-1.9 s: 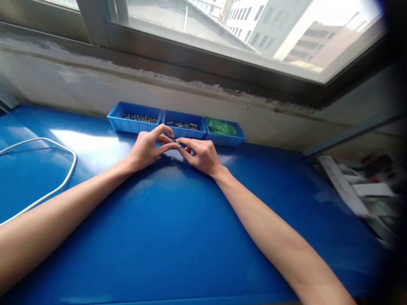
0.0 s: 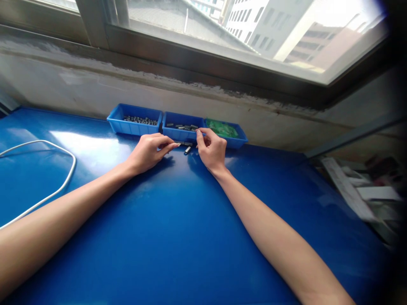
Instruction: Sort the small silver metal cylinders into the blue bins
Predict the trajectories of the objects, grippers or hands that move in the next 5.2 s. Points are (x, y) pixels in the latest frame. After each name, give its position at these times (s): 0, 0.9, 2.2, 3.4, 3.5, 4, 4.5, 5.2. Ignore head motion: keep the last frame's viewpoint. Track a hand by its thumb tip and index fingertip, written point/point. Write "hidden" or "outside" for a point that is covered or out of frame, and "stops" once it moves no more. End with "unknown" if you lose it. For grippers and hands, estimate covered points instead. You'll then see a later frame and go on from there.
small silver cylinder: hidden hidden (172, 145) (174, 137) (176, 141) (189, 131) hidden hidden
left hand: (179, 146)/(174, 148) (181, 147)/(174, 144) (174, 148)/(174, 146) (175, 142)/(172, 135) (177, 143)/(173, 137) (172, 137)/(172, 138) (172, 147)/(171, 147) (177, 145)/(174, 142)
right hand: (198, 131)/(195, 133) (182, 151)/(177, 143) (197, 132)/(194, 132) (184, 146)/(182, 136) (182, 148)/(180, 138) (191, 136)/(191, 133) (199, 130)/(197, 133) (199, 130)/(196, 134)

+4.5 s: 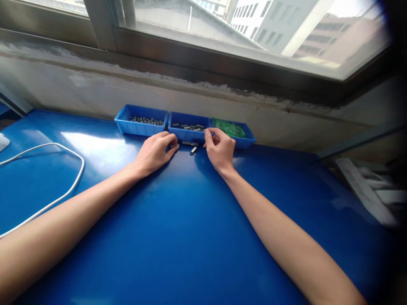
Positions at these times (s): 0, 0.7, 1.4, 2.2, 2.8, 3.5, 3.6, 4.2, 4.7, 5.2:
small silver cylinder: (177, 147) (180, 144) (183, 144) (199, 131) hidden hidden hidden hidden hidden hidden
small silver cylinder: (186, 143) (186, 143) hidden hidden (180, 148) (178, 142) (178, 142) (182, 146) (203, 130) hidden
left hand: (178, 147)/(176, 147) (183, 145)/(180, 143) (187, 145)/(176, 139) (187, 158)/(194, 150) (182, 150)/(185, 148) (178, 137)/(179, 137) (179, 137)/(179, 136) (186, 150)/(179, 144) (187, 154)/(190, 149) (190, 165)/(197, 154)
right hand: (205, 130)/(203, 133) (206, 130)/(202, 134) (185, 150)/(183, 142) (200, 132)/(199, 131) (200, 133)/(198, 132) (201, 133)/(198, 132) (202, 133)/(198, 132) (184, 150)/(181, 145) (204, 130)/(203, 128) (210, 128)/(206, 128)

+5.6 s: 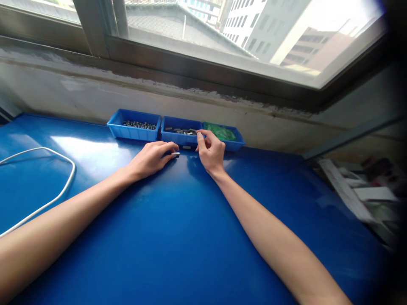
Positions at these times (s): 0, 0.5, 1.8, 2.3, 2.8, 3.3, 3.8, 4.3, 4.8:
small silver cylinder: (187, 147) hidden (188, 148) (172, 150) (170, 141) (174, 148) (178, 142) (191, 135) hidden
left hand: (176, 155)/(179, 151) (176, 150)/(176, 140) (183, 168)/(192, 156) (175, 151)/(177, 149) (173, 140)/(171, 134) (176, 151)/(172, 132) (175, 140)/(172, 134) (171, 140)/(163, 142) (165, 150)/(158, 157)
right hand: (198, 133)/(195, 134) (183, 150)/(180, 140) (196, 134)/(195, 136) (195, 135)/(193, 137) (189, 141)/(186, 140) (178, 153)/(177, 147) (182, 147)/(181, 142) (190, 138)/(192, 145) (180, 156)/(190, 166)

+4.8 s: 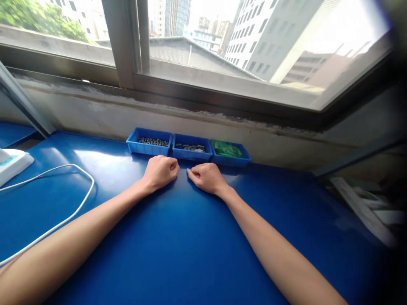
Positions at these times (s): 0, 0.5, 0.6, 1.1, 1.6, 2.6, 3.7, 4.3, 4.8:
small silver cylinder: hidden hidden hidden hidden hidden hidden (226, 226) (224, 216) (204, 186)
batch of silver cylinders: (191, 147) (191, 147) (191, 147) (191, 147) (191, 147) (191, 154) (187, 155) (191, 158) (186, 156)
left hand: (175, 165)/(168, 172) (177, 169)/(172, 177) (178, 169)/(172, 177) (177, 169)/(171, 177) (178, 163)/(186, 147) (177, 163)/(179, 167) (203, 176)/(207, 173) (228, 212)/(230, 192) (207, 180)/(206, 179)
right hand: (189, 170)/(199, 181) (189, 170)/(198, 179) (189, 169)/(198, 179) (189, 170)/(198, 179) (200, 158)/(201, 150) (208, 148)/(211, 138) (205, 150)/(199, 142) (207, 149)/(201, 142) (208, 154)/(202, 144)

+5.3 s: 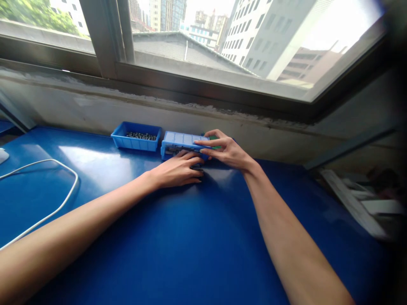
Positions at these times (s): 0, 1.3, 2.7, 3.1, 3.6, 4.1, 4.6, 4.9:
blue plastic bin: (185, 145) (185, 131) (175, 139) stops
blue plastic bin: (136, 136) (136, 136) (136, 136) (136, 136) (136, 136) (132, 129) (135, 138) (144, 138)
batch of silver cylinders: (181, 153) (191, 168) (179, 170) (171, 167) (160, 170) stops
left hand: (199, 181)/(202, 176) (187, 169)/(192, 155) (169, 164)/(170, 158) (162, 163)/(164, 155) (157, 156)/(162, 160) (130, 130)/(143, 145) (142, 138)/(146, 135) (158, 149)/(153, 142)
right hand: (201, 151)/(195, 143) (203, 132)/(201, 123) (201, 165)/(204, 161) (192, 156)/(195, 151) (155, 139)/(152, 134) (141, 137)/(141, 137) (177, 155)/(174, 149) (176, 161)/(172, 152)

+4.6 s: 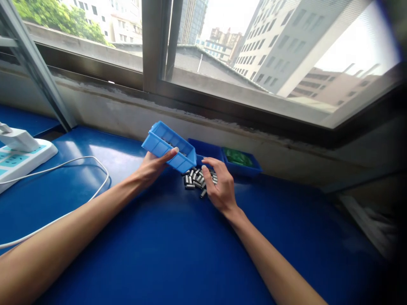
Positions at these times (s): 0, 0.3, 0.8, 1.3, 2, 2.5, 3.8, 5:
blue plastic bin: (169, 147) (177, 148) (194, 155) (200, 152) (178, 141) (179, 149) (166, 146) (166, 146)
left hand: (179, 149)/(176, 145) (192, 160)/(183, 152) (202, 172)/(195, 140) (206, 167)/(195, 132) (189, 142)/(176, 122) (184, 144)/(177, 134) (171, 149)/(159, 131) (182, 150)/(179, 142)
right hand: (205, 167)/(202, 161) (201, 172)/(196, 162) (205, 177)/(195, 164) (207, 177)/(197, 164) (214, 167)/(205, 161) (217, 147)/(204, 154) (198, 141)/(191, 139) (211, 164)/(209, 164)

